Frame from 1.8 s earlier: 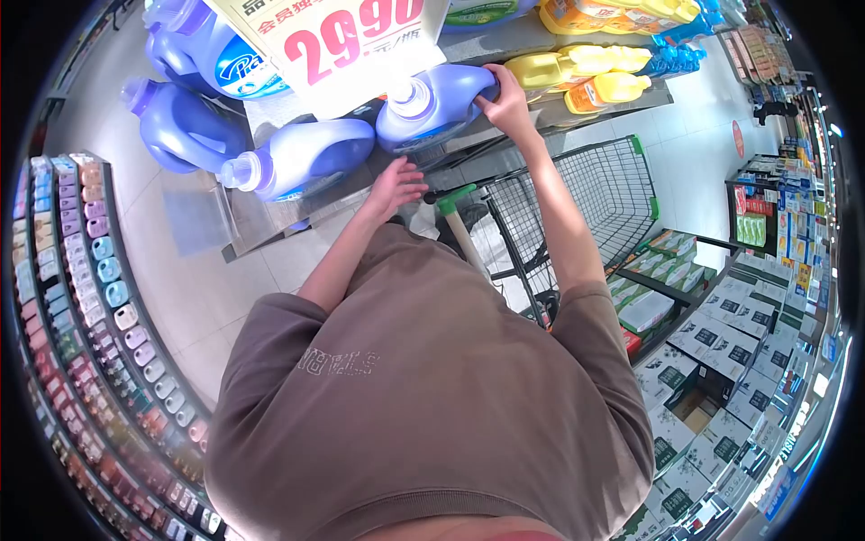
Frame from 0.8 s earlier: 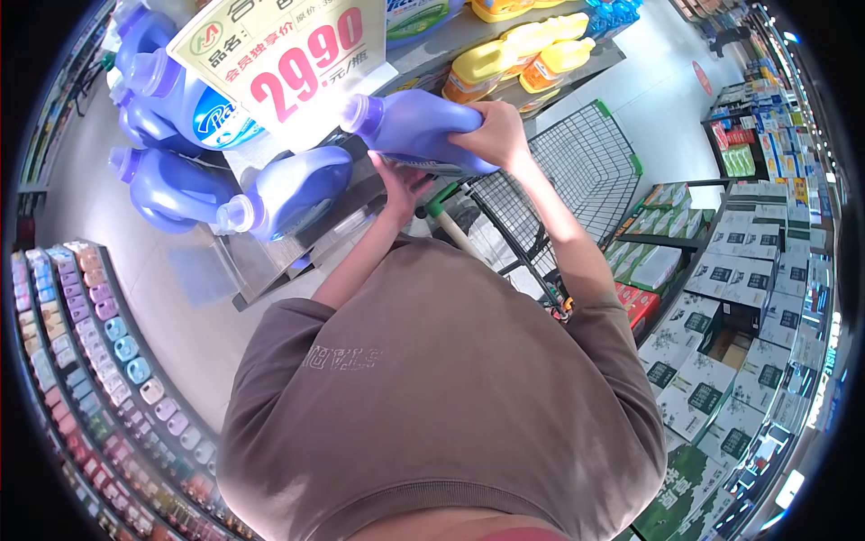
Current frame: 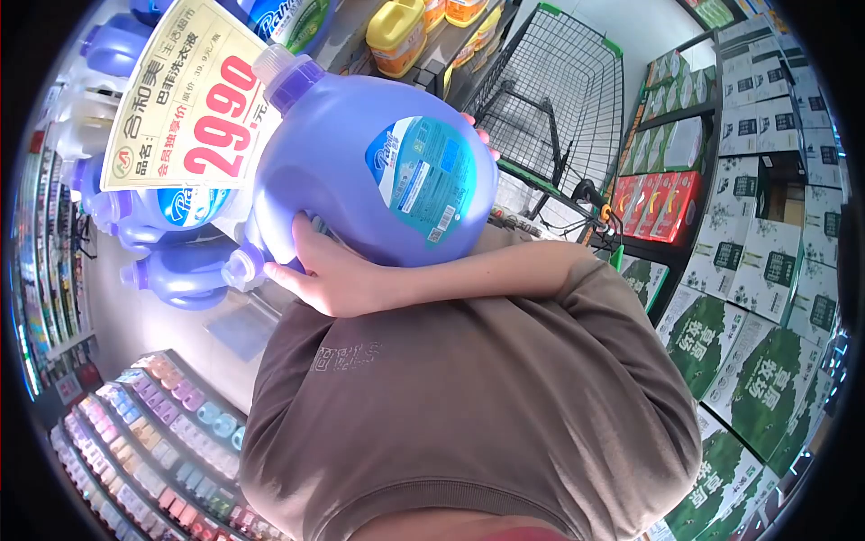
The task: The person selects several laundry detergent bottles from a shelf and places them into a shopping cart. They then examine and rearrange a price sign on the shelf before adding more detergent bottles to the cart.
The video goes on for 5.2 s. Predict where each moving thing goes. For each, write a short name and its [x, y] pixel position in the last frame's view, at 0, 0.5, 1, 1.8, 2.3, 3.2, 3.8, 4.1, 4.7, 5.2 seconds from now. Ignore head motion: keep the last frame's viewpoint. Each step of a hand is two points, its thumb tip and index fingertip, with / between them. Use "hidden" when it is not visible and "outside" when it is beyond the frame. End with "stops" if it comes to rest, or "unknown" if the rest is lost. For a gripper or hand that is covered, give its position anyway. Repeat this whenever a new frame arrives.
purple detergent bottle with blue label: [374, 169] [416, 127] [545, 93] [506, 134] [509, 146] [487, 137] stops
left hand: [380, 132]/[426, 111] [426, 110]/[461, 97] [447, 147]/[431, 129] [436, 159]/[430, 147] [431, 156]/[427, 143] [421, 156]/[414, 141] [416, 143]/[419, 139] [415, 143]/[417, 143] [412, 211]/[407, 201] [334, 264]/[333, 265]
right hand: [274, 274]/[300, 243] [364, 195]/[385, 189] [558, 103]/[566, 112] [523, 157]/[519, 146] [531, 170]/[525, 158] [506, 158]/[504, 133] [544, 180]/[548, 177] [537, 183]/[536, 179] [527, 178]/[526, 177] [524, 157]/[521, 151]

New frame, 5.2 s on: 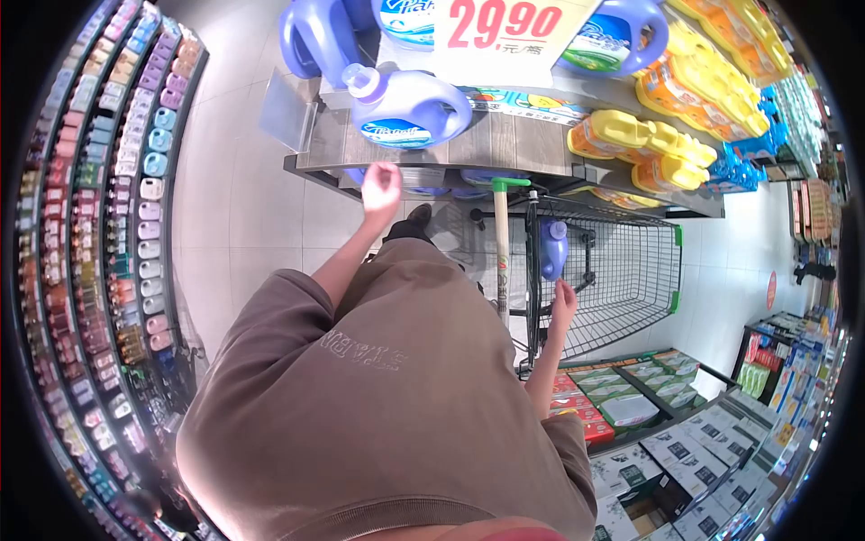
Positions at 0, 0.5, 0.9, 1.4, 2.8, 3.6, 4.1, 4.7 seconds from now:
purple detergent bottle with blue label: [409, 110] [410, 104] [410, 97] [409, 95] [395, 130] [521, 172] [595, 259] [577, 270]
left hand: [395, 167]/[393, 167] [360, 49]/[359, 54] [364, 50]/[365, 68] [365, 54]/[366, 70] [368, 121]/[362, 114] [456, 131]/[496, 151] [553, 184]/[574, 218] [588, 320]/[599, 356]
right hand: [557, 284]/[559, 279] [454, 162]/[449, 132] [408, 146]/[407, 102] [410, 144]/[405, 102] [408, 145]/[416, 148] [602, 118]/[570, 147] [701, 297]/[657, 290] [507, 208]/[562, 195]

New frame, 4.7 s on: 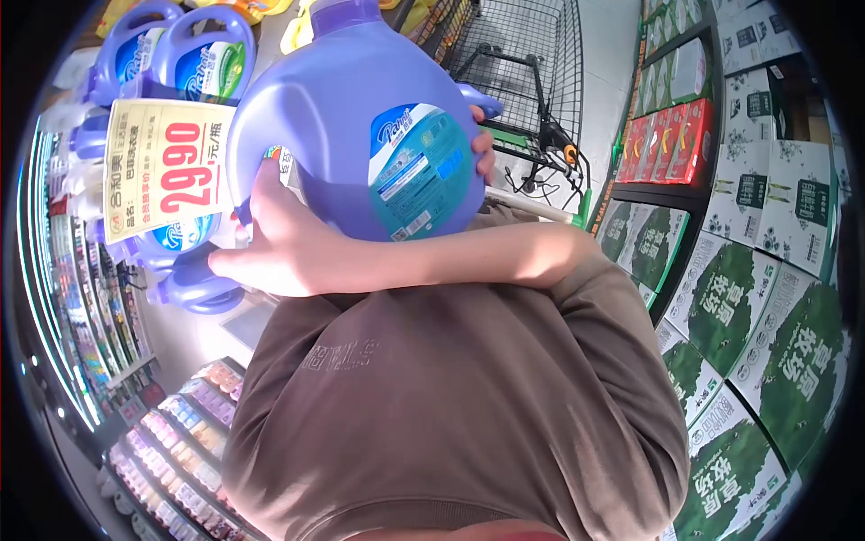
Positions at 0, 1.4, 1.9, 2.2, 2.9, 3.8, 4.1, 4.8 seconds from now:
purple detergent bottle with blue label: [358, 142] [470, 52] [478, 74] [471, 73] [434, 77] stops
29.90 price sign: [169, 165] [169, 165] [169, 165] [169, 165] [169, 165] [169, 165] [174, 160] [190, 159]
left hand: [424, 132]/[502, 114] [380, 127]/[372, 109] [376, 131]/[372, 110] [376, 130]/[373, 110] [362, 126]/[355, 108] [230, 221]/[241, 209] [240, 210]/[242, 207] [243, 220]/[241, 214]
right hand: [231, 256]/[258, 173] [495, 74]/[501, 67] [515, 103]/[511, 91] [505, 97]/[502, 86] [480, 127]/[487, 127] [342, 127]/[339, 112] [259, 118]/[264, 103] [237, 131]/[226, 118]

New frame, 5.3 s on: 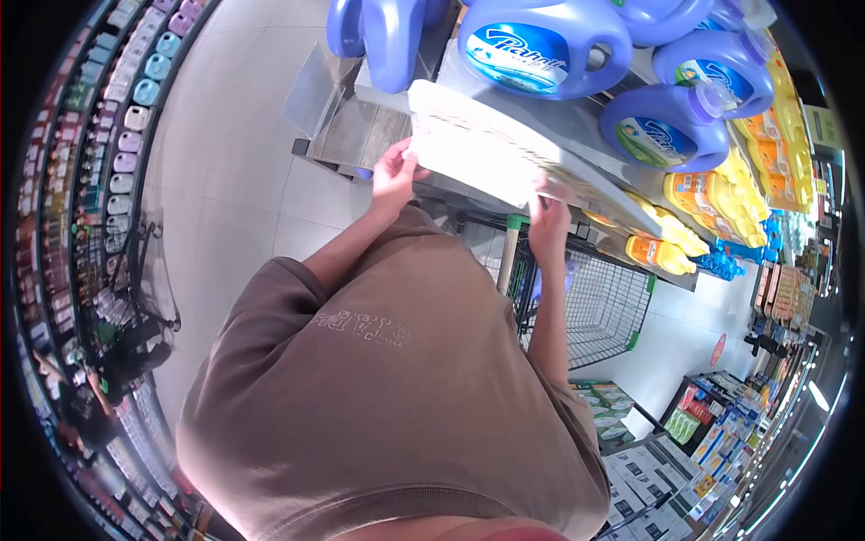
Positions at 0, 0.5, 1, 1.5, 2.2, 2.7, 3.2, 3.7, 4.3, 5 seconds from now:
purple detergent bottle with blue label: [541, 45] [541, 45] [541, 45] [541, 45] [563, 40] [588, 111] [602, 237] [602, 309] [612, 360] [567, 326]
29.90 price sign: [514, 156] [416, 112] [393, 113] [387, 108] stops
left hand: [414, 152]/[418, 139] [356, 132]/[354, 124] [359, 131]/[355, 119] [367, 143]/[350, 128] [462, 177]/[463, 185] [509, 117]/[528, 138] [577, 201]/[589, 216] [600, 289]/[599, 306] [553, 296]/[565, 287] [525, 295]/[550, 284]
right hand: [530, 195]/[535, 186] [454, 153]/[455, 144] [440, 149]/[440, 136] [450, 150]/[462, 130] [612, 50]/[614, 50] [625, 134]/[614, 149] [577, 276]/[594, 266] [570, 299]/[574, 305] [619, 351]/[608, 358] [562, 323]/[558, 324]

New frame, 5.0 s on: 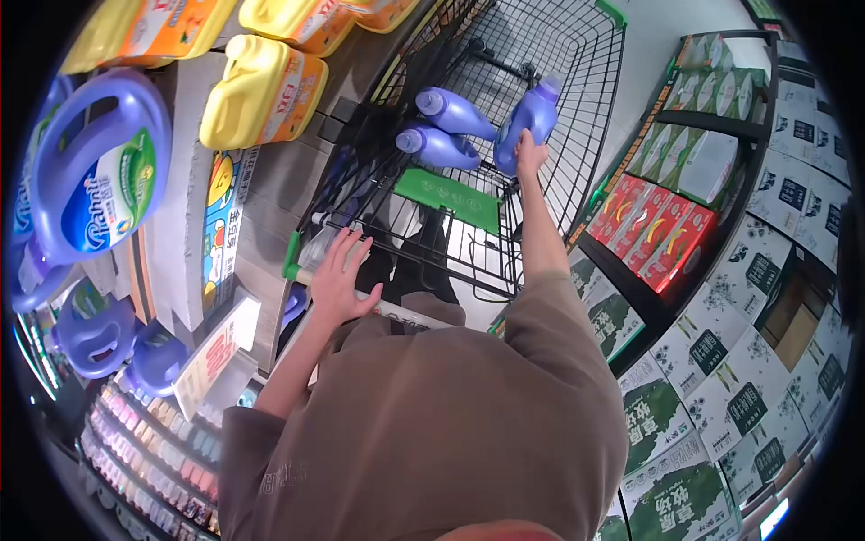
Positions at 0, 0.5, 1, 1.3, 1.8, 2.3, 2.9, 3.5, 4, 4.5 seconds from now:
purple detergent bottle with blue label: [527, 128] [512, 148] [513, 146] [513, 148] [525, 138] [520, 142] [508, 154] stops
left hand: [377, 284]/[371, 240] [379, 282]/[374, 238] [378, 282]/[373, 239] [378, 280]/[375, 237] [378, 281]/[373, 237] [379, 282]/[375, 238] [375, 290]/[362, 250] [287, 302]/[291, 293] [263, 305]/[268, 298] [248, 309]/[256, 301]
right hand: [524, 130]/[523, 138] [489, 167]/[497, 171] [483, 169]/[487, 165] [488, 160]/[512, 162] [527, 129]/[536, 134] [499, 159]/[540, 155] [482, 175]/[498, 166] [302, 167]/[303, 139] unknown

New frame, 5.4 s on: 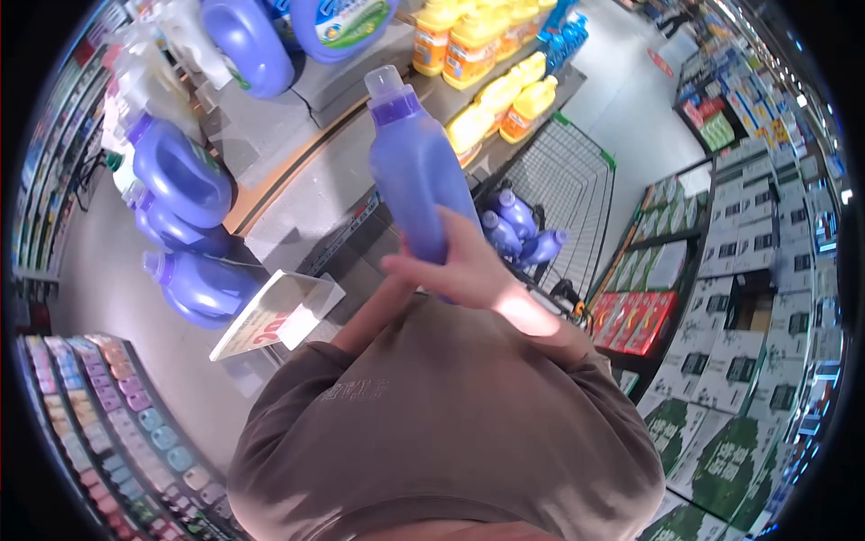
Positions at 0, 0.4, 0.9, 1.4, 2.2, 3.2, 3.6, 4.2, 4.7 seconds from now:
purple detergent bottle with green label: [422, 176] [446, 212] [469, 205] [553, 232] [556, 182] [528, 207] [521, 198] [528, 196] [528, 196]
left hand: [395, 216]/[425, 199] [421, 238]/[452, 231] [451, 219]/[484, 222] [499, 214]/[508, 223] [484, 263]/[483, 237] [484, 263]/[485, 237] [485, 263]/[485, 237] [483, 263]/[483, 237] [480, 265]/[479, 242]
right hand: [389, 262]/[404, 242] [339, 289]/[364, 252] [441, 273]/[451, 254] [588, 220]/[584, 247] [567, 172]/[569, 194] [548, 209]/[545, 217] [539, 198]/[535, 207] [525, 225]/[526, 227] [512, 271]/[513, 277]

